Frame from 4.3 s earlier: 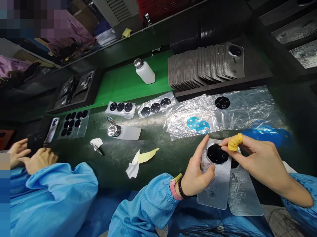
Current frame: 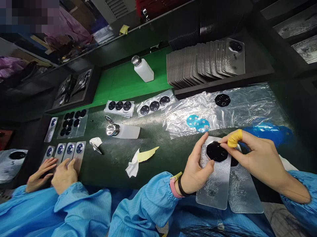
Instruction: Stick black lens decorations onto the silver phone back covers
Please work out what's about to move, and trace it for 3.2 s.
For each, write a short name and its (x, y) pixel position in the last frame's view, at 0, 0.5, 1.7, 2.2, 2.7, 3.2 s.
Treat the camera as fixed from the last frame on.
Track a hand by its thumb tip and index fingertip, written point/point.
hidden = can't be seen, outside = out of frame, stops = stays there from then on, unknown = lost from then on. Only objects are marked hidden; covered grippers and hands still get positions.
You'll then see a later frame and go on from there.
left hand: (212, 160)/(208, 132) (215, 159)/(208, 133) (209, 153)/(208, 132) (210, 155)/(209, 132) (210, 155)/(209, 134) (209, 158)/(201, 129)
right hand: (225, 140)/(231, 151) (225, 139)/(231, 151) (224, 147)/(227, 163) (226, 153)/(224, 165) (224, 156)/(224, 167) unknown

